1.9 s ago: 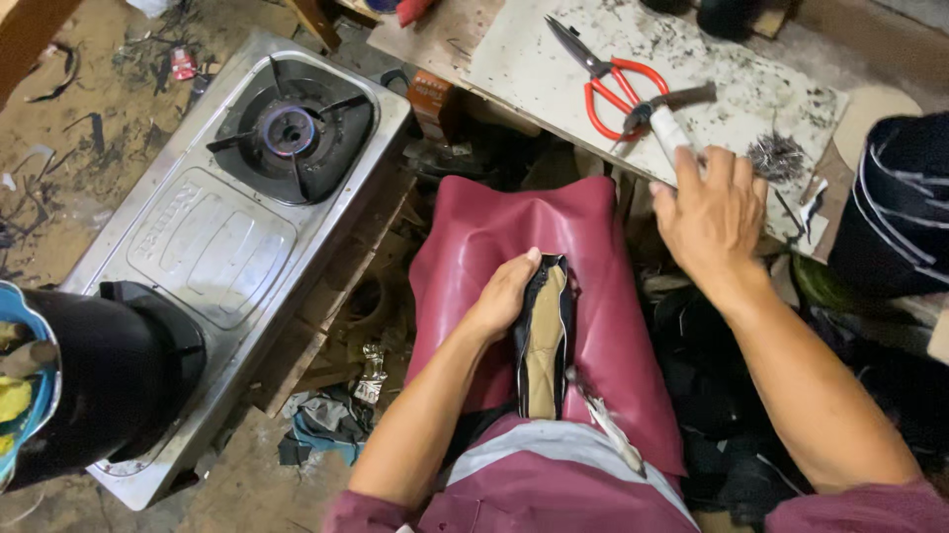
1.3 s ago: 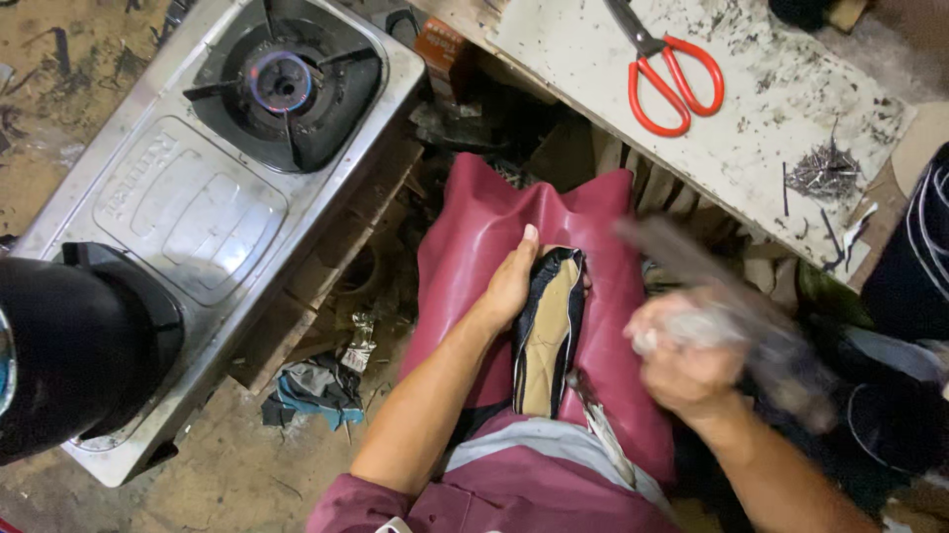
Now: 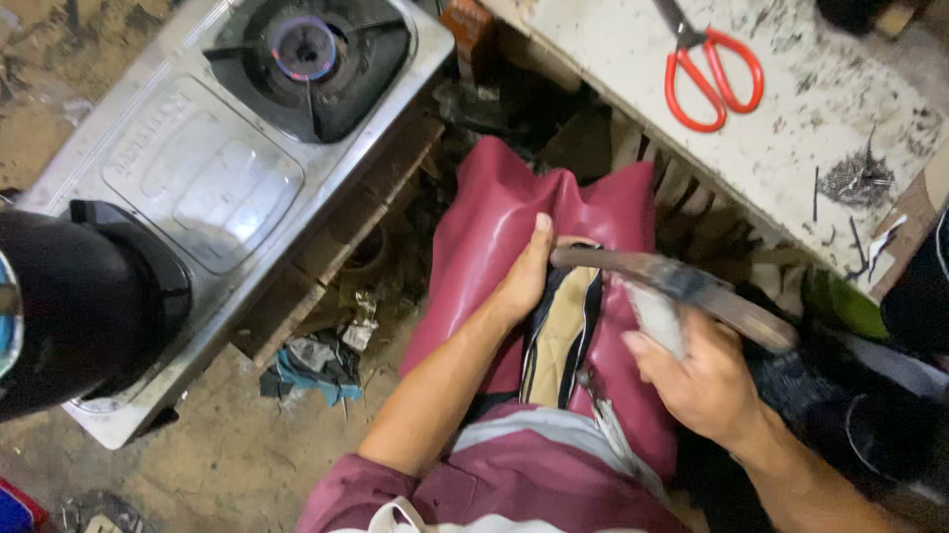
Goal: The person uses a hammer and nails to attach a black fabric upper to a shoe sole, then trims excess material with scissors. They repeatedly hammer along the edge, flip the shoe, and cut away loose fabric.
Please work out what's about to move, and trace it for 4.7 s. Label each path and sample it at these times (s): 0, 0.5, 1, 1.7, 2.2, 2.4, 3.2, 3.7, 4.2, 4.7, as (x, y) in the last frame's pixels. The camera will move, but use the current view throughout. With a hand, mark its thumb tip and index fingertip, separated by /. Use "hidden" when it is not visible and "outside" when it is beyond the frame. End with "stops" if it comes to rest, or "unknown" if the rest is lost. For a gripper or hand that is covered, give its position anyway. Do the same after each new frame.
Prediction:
black fabric shoe on a wooden last: (562, 326) (560, 327) (558, 326) (560, 328) (559, 343) (556, 356) (556, 359) (589, 379) (630, 419) (631, 419)
hammer with white wrapped handle: (660, 308) (658, 310) (632, 316) (636, 298) (750, 219) (767, 161) (776, 207) stops
metal pincers with white wrapped handles: (608, 425) (608, 425) (608, 425) (608, 425) (608, 425) (608, 425) (605, 426) (676, 397) (674, 446) (693, 438)
left hand: (541, 212)/(601, 247) (542, 210)/(604, 247) (526, 199)/(606, 240) (538, 200)/(607, 237) (587, 266)/(596, 244) (584, 292)/(577, 260) (564, 308)/(573, 268) (603, 378)/(603, 324) (634, 438)/(642, 376) (636, 440)/(647, 381)
right hand: (627, 337)/(630, 291) (632, 321)/(646, 299) (631, 360)/(634, 331) (633, 339)/(649, 308) (725, 254)/(766, 213) (761, 204)/(791, 156) (596, 453)/(609, 398) (668, 442)/(669, 438) (697, 496)/(685, 482) (705, 472)/(668, 413)

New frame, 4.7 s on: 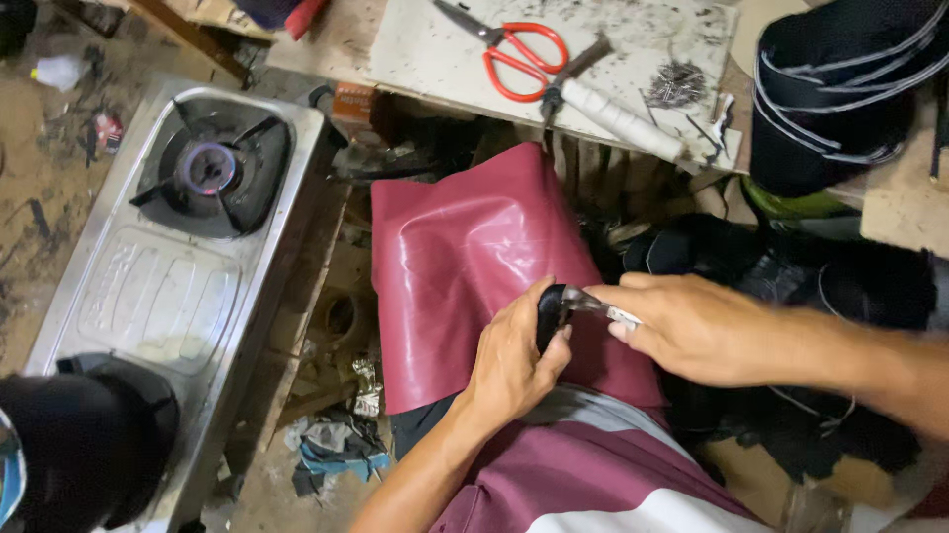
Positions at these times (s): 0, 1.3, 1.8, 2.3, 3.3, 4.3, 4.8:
black fabric shoe on a wooden last: (550, 317) (448, 267) (470, 271) (451, 273) (455, 280) (468, 288) (462, 298)
metal pincers with white wrapped handles: (611, 312) (522, 295) (530, 281) (505, 269) (510, 294) (506, 332) (506, 348)
left hand: (564, 334)/(547, 278) (433, 266)/(433, 236) (475, 294)/(460, 248) (436, 273)/(438, 233) (441, 293)/(436, 251) (448, 325)/(440, 277) (452, 343)/(446, 301)
right hand: (628, 334)/(580, 299) (523, 319)/(514, 306) (557, 310)/(490, 269) (520, 275)/(481, 239) (524, 314)/(490, 265) (513, 353)/(485, 297) (509, 375)/(488, 317)

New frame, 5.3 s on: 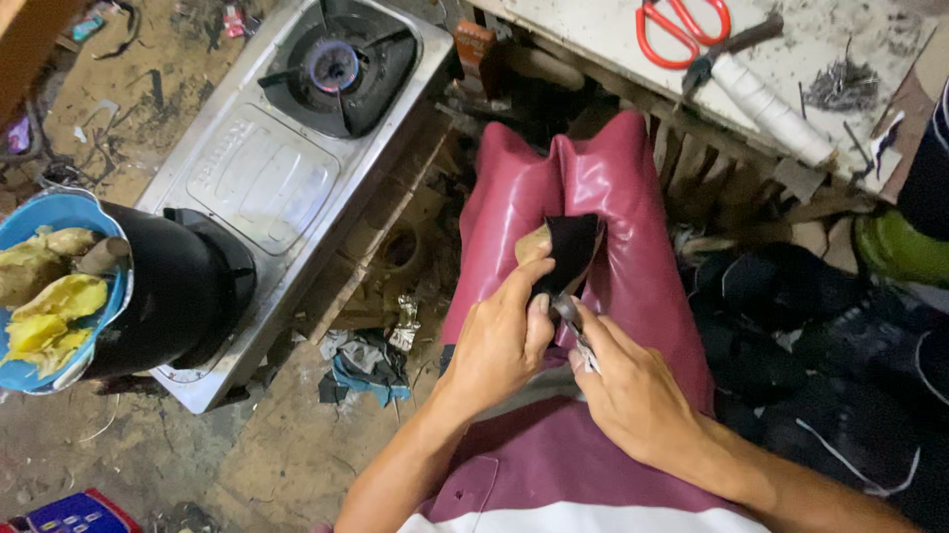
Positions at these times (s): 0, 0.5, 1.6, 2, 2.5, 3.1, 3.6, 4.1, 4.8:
black fabric shoe on a wooden last: (564, 255) (564, 263) (525, 277) (567, 259) (577, 251) (567, 255) stops
hammer with white wrapped handle: (755, 98) (755, 98) (755, 98) (742, 71) (876, 200) (652, 224) (762, 185) (645, 169) (633, 197)
metal pincers with white wrapped handles: (580, 338) (586, 365) (584, 356) (607, 344) stops
left hand: (544, 300)/(548, 259) (535, 316)/(536, 271) (475, 266)/(489, 253) (550, 171)/(569, 180) (587, 146)/(610, 179) (575, 152)/(601, 184) (574, 150)/(603, 186) (565, 134)/(603, 176) (555, 123)/(607, 171)
right hand: (579, 364)/(571, 300) (586, 380)/(576, 378) (583, 364)/(592, 353) (731, 132)/(758, 97) (816, 239)/(856, 200) (643, 270)/(651, 269) (698, 239)/(683, 233) (651, 215)/(651, 210) (631, 237)/(644, 205)

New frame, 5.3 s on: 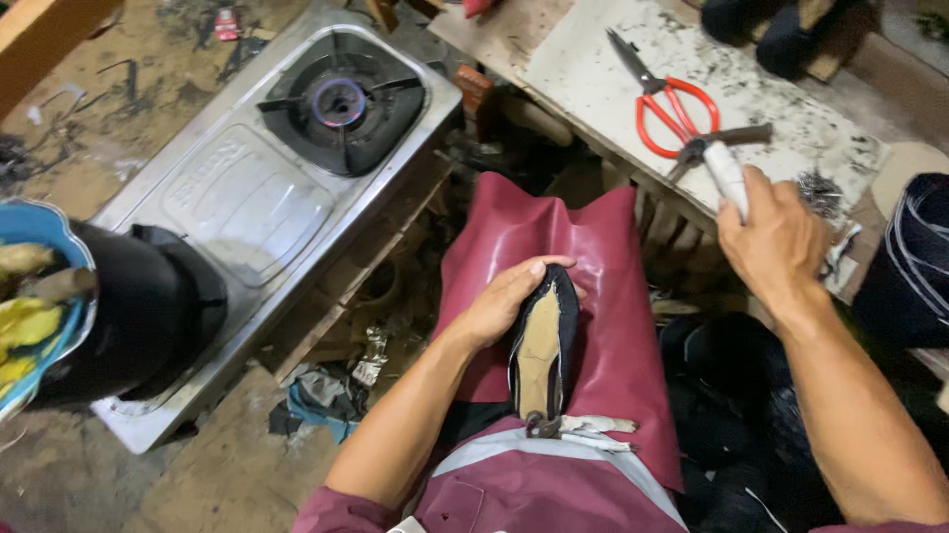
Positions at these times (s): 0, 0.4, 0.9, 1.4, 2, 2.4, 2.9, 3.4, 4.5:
black fabric shoe on a wooden last: (543, 343) (527, 343) (585, 317) (539, 326) (569, 371) (580, 388) (581, 392) (578, 395) (542, 350)
hammer with white wrapped handle: (725, 175) (732, 203) stops
left hand: (539, 264)/(572, 265) (505, 275)/(537, 268) (513, 203)/(545, 182) (477, 214)/(534, 210) (565, 420)/(563, 300) (580, 427)/(578, 306) (579, 421)/(583, 315) (575, 402)/(585, 322) (543, 306)/(540, 262)
right hand: (723, 205)/(743, 169) (605, 341)/(606, 314) (620, 396)/(571, 346) (536, 455)/(582, 373) (564, 391)/(580, 298) (597, 408)/(588, 320) (588, 415)/(576, 340) (579, 398)/(570, 347) (580, 461)/(586, 417)

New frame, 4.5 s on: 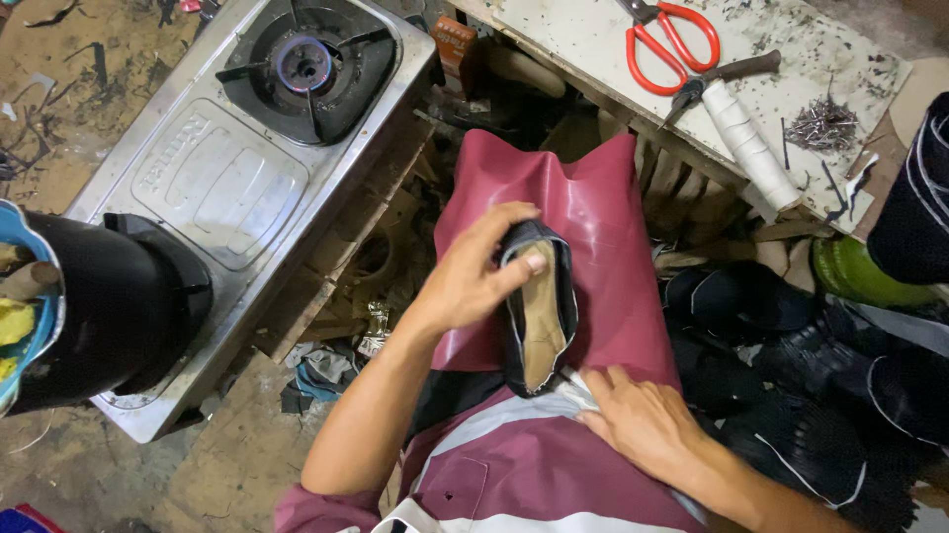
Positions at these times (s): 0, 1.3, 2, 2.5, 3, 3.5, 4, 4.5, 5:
black fabric shoe on a wooden last: (538, 308) (579, 348) (549, 341) (563, 337) (590, 329) (567, 329) (551, 249) stops
metal pincers with white wrapped handles: (580, 391) (640, 361) (833, 177) (639, 342) (675, 352) (616, 327) (590, 317) (549, 300) (550, 303)
left hand: (536, 262)/(531, 215) (582, 325)/(584, 265) (552, 298)/(543, 250) (572, 317)/(564, 258) (599, 341)/(597, 275) (575, 317)/(573, 258) (499, 286)/(485, 243) (504, 299)/(508, 252) (527, 274)/(530, 233)
right hand: (586, 419)/(590, 374) (620, 365)/(628, 384) (837, 197)/(848, 188) (642, 349)/(625, 353) (652, 353)/(650, 366) (608, 340)/(599, 325) (582, 331)/(579, 326) (558, 323)/(550, 280) (562, 325)/(564, 292)

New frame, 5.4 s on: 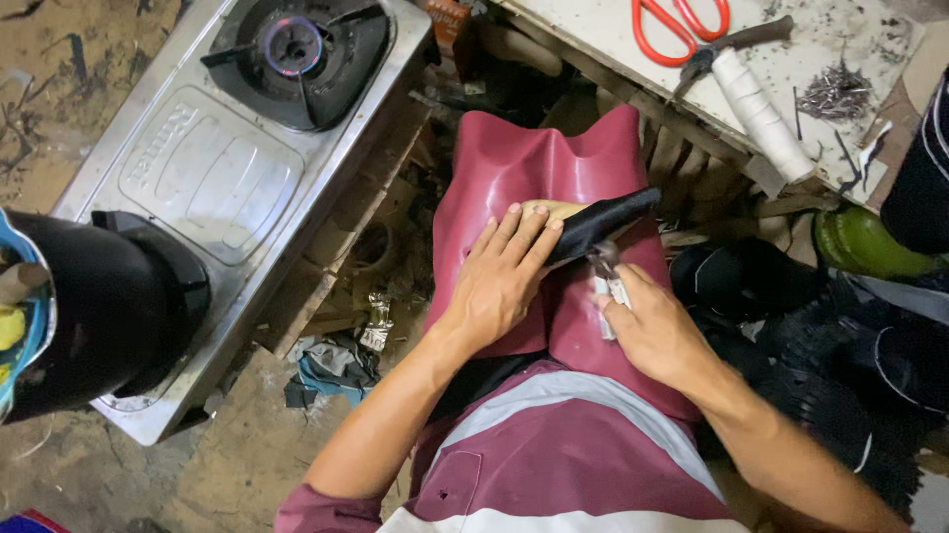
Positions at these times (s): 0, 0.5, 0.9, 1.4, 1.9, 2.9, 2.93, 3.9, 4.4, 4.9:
black fabric shoe on a wooden last: (575, 231) (579, 232) (585, 230) (578, 232) (557, 224) (554, 217) (555, 218) (569, 164) (555, 197) (559, 199)
metal pincers with white wrapped handles: (608, 289) (612, 294) (621, 293) (649, 265) (614, 225) (644, 236) (650, 232) (670, 281) (582, 289) (589, 250)
left hand: (534, 274)/(555, 222) (564, 260)/(572, 206) (595, 246)/(586, 198) (582, 240)/(582, 180) (482, 249)/(483, 215) (497, 250)/(493, 213) (497, 250)/(493, 213) (564, 165)/(532, 124) (529, 247)/(529, 195) (533, 237)/(550, 195)
right hand: (608, 298)/(598, 273) (601, 298)/(593, 300) (617, 303)/(630, 308) (623, 265)/(631, 264) (606, 239)/(618, 238) (607, 239)/(612, 227) (610, 235)/(616, 230) (656, 283)/(635, 285) (577, 294)/(570, 297) (592, 260)/(584, 237)

